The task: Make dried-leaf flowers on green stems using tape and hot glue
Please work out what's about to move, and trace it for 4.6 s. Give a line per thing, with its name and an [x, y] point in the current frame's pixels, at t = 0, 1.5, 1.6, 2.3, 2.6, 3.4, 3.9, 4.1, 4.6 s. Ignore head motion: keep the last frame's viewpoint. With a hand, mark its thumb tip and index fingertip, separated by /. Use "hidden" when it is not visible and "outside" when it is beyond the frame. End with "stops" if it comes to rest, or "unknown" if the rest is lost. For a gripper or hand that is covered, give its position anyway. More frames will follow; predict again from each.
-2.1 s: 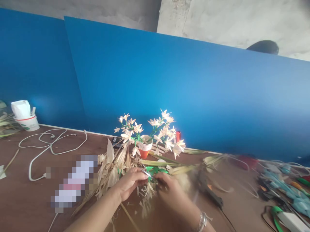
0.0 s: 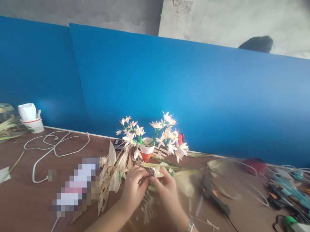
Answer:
dried-leaf flower on green stem: [156, 173] [155, 180] [153, 181] [156, 182] [153, 173] [151, 170] [150, 171] [153, 171] [131, 175]
left hand: [151, 176]/[153, 179] [151, 181]/[155, 186] [151, 181]/[154, 186] [151, 182]/[155, 188] [149, 176]/[150, 178] [149, 175]/[150, 177] [149, 175]/[151, 181] [151, 176]/[153, 184] [161, 229]/[151, 226]
right hand: [152, 175]/[152, 177] [158, 172]/[162, 179] [157, 172]/[161, 180] [160, 172]/[161, 178] [162, 174]/[162, 173] [155, 179]/[153, 180] [158, 172]/[157, 176] [150, 176]/[150, 180] [137, 178]/[137, 184]

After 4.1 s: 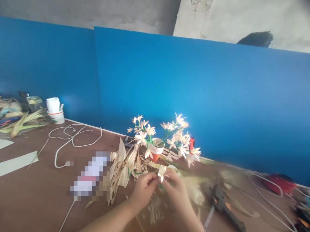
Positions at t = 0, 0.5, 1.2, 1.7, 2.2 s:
dried-leaf flower on green stem: [162, 173] [140, 173] hidden hidden [153, 167]
left hand: [160, 178]/[162, 186] outside/[158, 227] [134, 167]/[140, 182] [133, 165]/[138, 179] [146, 171]/[150, 165]
right hand: [160, 177]/[159, 181] [145, 177]/[145, 183] [168, 175]/[165, 178] [148, 164]/[146, 167] [160, 170]/[165, 178]

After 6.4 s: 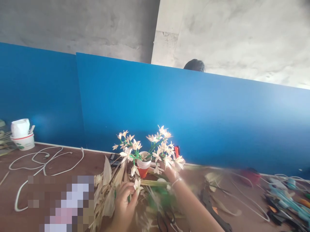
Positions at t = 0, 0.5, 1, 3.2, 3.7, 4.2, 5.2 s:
dried-leaf flower on green stem: [137, 185] [137, 185] [137, 183] [138, 182] [135, 176] [135, 178] [150, 191]
left hand: [137, 189]/[137, 194] [137, 190]/[136, 194] [137, 189]/[137, 193] [140, 187]/[142, 192] [139, 182]/[141, 184] [137, 181]/[139, 182] [147, 201]/[146, 189]

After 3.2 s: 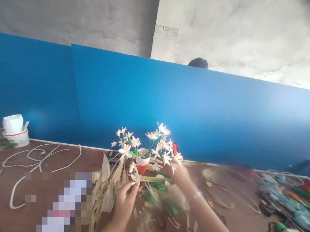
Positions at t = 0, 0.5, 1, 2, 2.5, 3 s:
dried-leaf flower on green stem: [137, 179] [133, 172] [134, 175] [149, 187] [148, 188] [139, 178]
left hand: [139, 183]/[140, 188] [138, 178]/[140, 180] [136, 177]/[137, 178] [146, 196]/[145, 185] [146, 195]/[149, 195] [140, 180]/[140, 184]
right hand: [169, 166]/[167, 169] [169, 217]/[169, 224] [147, 216]/[145, 223] [150, 189]/[155, 197] [149, 191]/[155, 198] [154, 198]/[152, 214]

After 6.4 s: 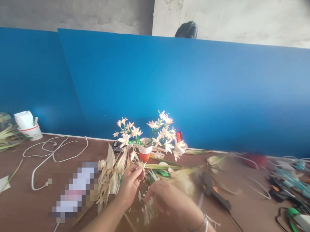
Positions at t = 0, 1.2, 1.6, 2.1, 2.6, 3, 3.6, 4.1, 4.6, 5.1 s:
dried-leaf flower on green stem: [141, 166] [127, 163] [129, 163] [130, 163] [130, 164] [132, 163] [138, 165] [142, 165] [143, 165] [138, 162]
left hand: [143, 169]/[142, 171] [130, 164]/[128, 167] [132, 164]/[129, 167] [132, 164]/[130, 167] [133, 164]/[131, 166] [135, 164]/[133, 166] [140, 166]/[137, 166] [143, 170]/[142, 162] [142, 168]/[142, 167] [138, 165]/[137, 165]
right hand: [155, 191]/[146, 206] [152, 184]/[149, 188] [146, 177]/[142, 177] [146, 175]/[141, 177] [147, 174]/[144, 172] [152, 176]/[146, 177] [152, 173]/[144, 168] [154, 177]/[143, 167] [152, 177]/[142, 169] [151, 177]/[150, 187]

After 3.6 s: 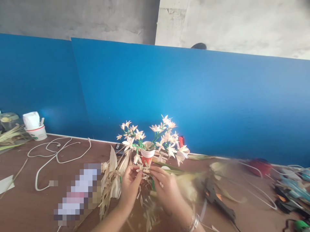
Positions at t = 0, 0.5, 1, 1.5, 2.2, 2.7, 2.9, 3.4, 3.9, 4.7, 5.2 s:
left hand: [143, 170]/[140, 170] [146, 174]/[144, 166] [145, 172]/[145, 170] [141, 168]/[140, 168] [142, 172]/[142, 171] [142, 172]/[142, 172] [142, 171]/[141, 171] [142, 172]/[142, 173] [141, 169]/[140, 168] [141, 169]/[143, 170] [145, 171]/[144, 175]
right hand: [155, 177]/[146, 172] [156, 182]/[146, 170] [155, 182]/[145, 173] [154, 181]/[152, 191] [156, 185]/[160, 195] [156, 184]/[157, 195] [156, 184]/[157, 196] [154, 184]/[153, 196] [150, 182]/[149, 193] [144, 183]/[139, 189] [142, 183]/[140, 191]

